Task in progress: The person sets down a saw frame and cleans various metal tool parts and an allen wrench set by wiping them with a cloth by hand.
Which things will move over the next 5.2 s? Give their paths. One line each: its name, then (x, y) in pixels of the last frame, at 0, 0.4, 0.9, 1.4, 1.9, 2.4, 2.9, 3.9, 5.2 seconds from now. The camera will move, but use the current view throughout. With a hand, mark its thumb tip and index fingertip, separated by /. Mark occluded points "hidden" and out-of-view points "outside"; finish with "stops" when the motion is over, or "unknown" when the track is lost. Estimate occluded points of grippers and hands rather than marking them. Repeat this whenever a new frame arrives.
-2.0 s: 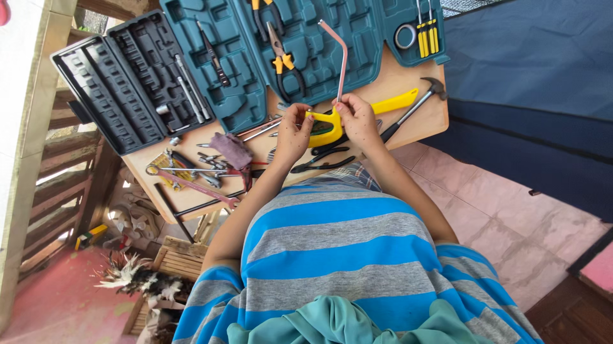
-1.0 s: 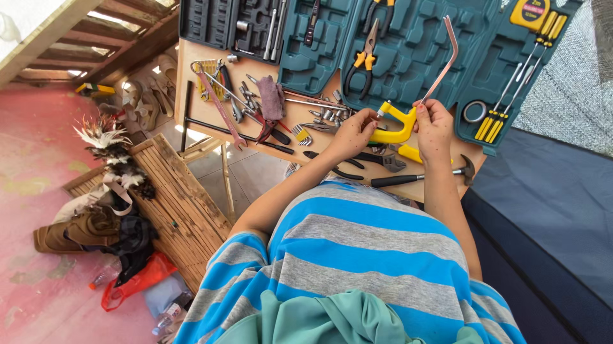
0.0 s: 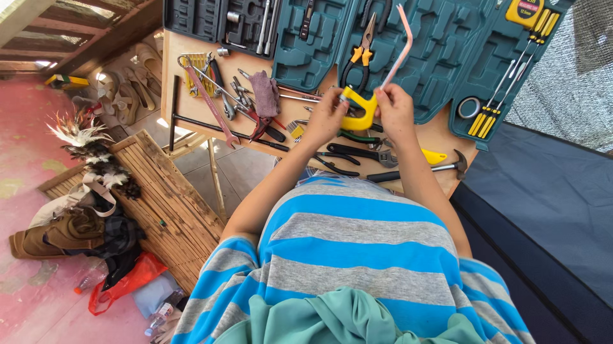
yellow-handled hacksaw frame: (370, 105) (347, 70) (341, 60) (338, 55) (340, 53) (342, 77) stops
purple cleaning cloth: (264, 94) (264, 94) hidden hidden hidden (304, 109) (315, 105) (357, 139) (351, 118)
left hand: (347, 103)/(344, 93) (316, 81)/(313, 68) (318, 77)/(310, 62) (318, 81)/(309, 62) (318, 79)/(310, 59) (297, 74)/(304, 63) (308, 117)/(299, 101) (319, 139)/(321, 128) (312, 130)/(319, 124)
right hand: (377, 91)/(375, 96) (351, 54)/(350, 60) (347, 46)/(351, 54) (344, 43)/(352, 50) (353, 52)/(362, 51) (317, 118)/(320, 107) (321, 120)/(325, 102) (359, 132)/(358, 125) (345, 124)/(358, 107)

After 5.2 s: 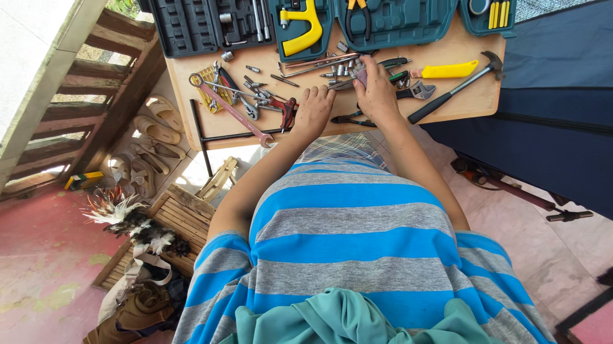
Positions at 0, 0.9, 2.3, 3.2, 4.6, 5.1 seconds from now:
purple cleaning cloth: (359, 73) (353, 42) stops
yellow allen key set holder: hidden (327, 83) (305, 98) (303, 90) (300, 89) (288, 94)
left hand: (324, 104)/(329, 95) (331, 88)/(327, 83) (311, 98)/(307, 91) (311, 92)/(308, 84) (308, 91)/(305, 83) (293, 98)/(292, 89)
right hand: (354, 80)/(362, 56) (332, 79)/(330, 79) (336, 87)/(334, 85) (327, 86)/(328, 85) (320, 83)/(321, 83) (346, 59)/(346, 60)

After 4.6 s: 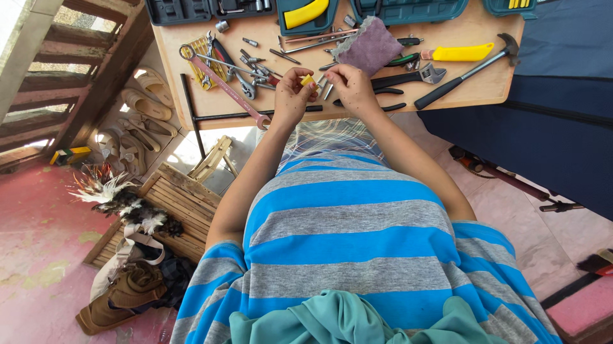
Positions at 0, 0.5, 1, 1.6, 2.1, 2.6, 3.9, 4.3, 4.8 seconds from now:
purple cleaning cloth: (369, 46) (369, 46) (369, 46) (369, 46) (369, 46) (369, 46) (405, 58) (379, 100) (369, 112)
yellow allen key set holder: (306, 80) (294, 86) (302, 84) (297, 87) (301, 17) (296, 39) (308, 38) stops
thin silver allen key: hidden (346, 55) (324, 86) (322, 96) (322, 96) (322, 96) hidden hidden hidden
small silver allen key: hidden hidden hidden hidden (346, 68) (345, 65) (329, 73) (338, 73) (334, 71)
left hand: (314, 83)/(312, 74) (299, 90)/(297, 81) (309, 86)/(306, 77) (303, 90)/(301, 79) (301, 21)/(293, 17) (303, 32)/(298, 28) (331, 77)/(331, 76) (336, 78)/(336, 78) (330, 78)/(328, 80)
right hand: (328, 75)/(328, 74) (356, 49)/(357, 49) (331, 81)/(333, 80) (357, 47)/(356, 49) (358, 62)/(356, 66) (356, 59)/(355, 63) (385, 48)/(396, 41) (361, 59)/(352, 67) (349, 60)/(347, 59)

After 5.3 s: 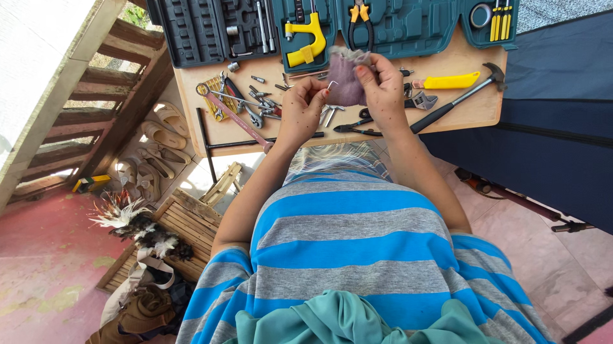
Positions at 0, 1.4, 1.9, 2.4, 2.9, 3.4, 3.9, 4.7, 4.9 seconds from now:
purple cleaning cloth: (347, 76) (332, 95) (339, 100) (341, 103) (343, 102) (348, 115) (349, 112) (363, 93) (346, 113)
small silver allen key: (331, 85) hidden hidden hidden hidden hidden hidden (344, 92) (341, 90)
left hand: (328, 90)/(330, 91) (329, 95)/(330, 87) (333, 97)/(327, 87) (330, 97)/(328, 83) (336, 104)/(329, 91) (336, 110)/(330, 97) (338, 116)/(336, 106) (338, 105)/(330, 94) (336, 97)/(328, 89)
right hand: (355, 69)/(351, 64) (334, 94)/(332, 80) (338, 91)/(337, 91) (340, 90)/(338, 88) (340, 96)/(337, 95) (343, 103)/(342, 104) (344, 98)/(344, 101) (367, 85)/(365, 85) (343, 97)/(340, 95)

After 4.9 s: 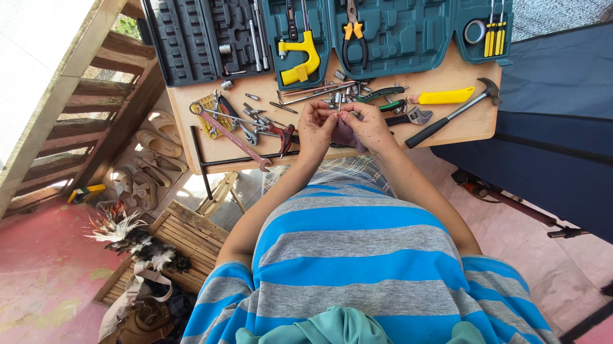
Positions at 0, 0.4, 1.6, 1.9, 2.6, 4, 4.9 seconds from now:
purple cleaning cloth: (347, 132) (352, 106) (343, 76) (376, 83) (392, 101) (356, 105) (361, 111)
large silver allen key: hidden hidden (336, 122) (339, 124) (345, 119) hidden (341, 96)
left hand: (336, 114)/(327, 106) (333, 110)/(326, 100) (325, 102)/(318, 95) (330, 115)/(328, 112) (337, 125)/(335, 121) (351, 112)/(350, 110) (336, 101)/(336, 97)
right hand: (343, 114)/(340, 111) (351, 91)/(349, 89) (340, 63)/(341, 47) (376, 84)/(381, 68) (394, 100)/(399, 91) (363, 104)/(359, 99) (364, 116)/(360, 101)

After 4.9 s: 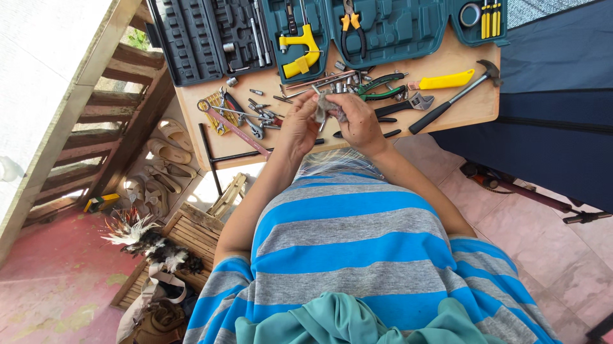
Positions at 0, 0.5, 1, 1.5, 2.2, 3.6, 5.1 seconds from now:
purple cleaning cloth: (330, 107) (341, 105) (334, 102) (329, 108) (349, 106) (336, 101) (348, 103)
left hand: (314, 99)/(314, 95) (318, 97)/(323, 98) (332, 112)/(332, 94) (323, 113)/(323, 93) (303, 104)/(304, 91) (312, 99)/(311, 99) (289, 86)/(288, 86)
right hand: (336, 112)/(328, 97) (343, 109)/(342, 102) (338, 111)/(330, 102) (334, 114)/(327, 100) (343, 107)/(342, 112) (334, 95)/(334, 93) (335, 109)/(338, 102)

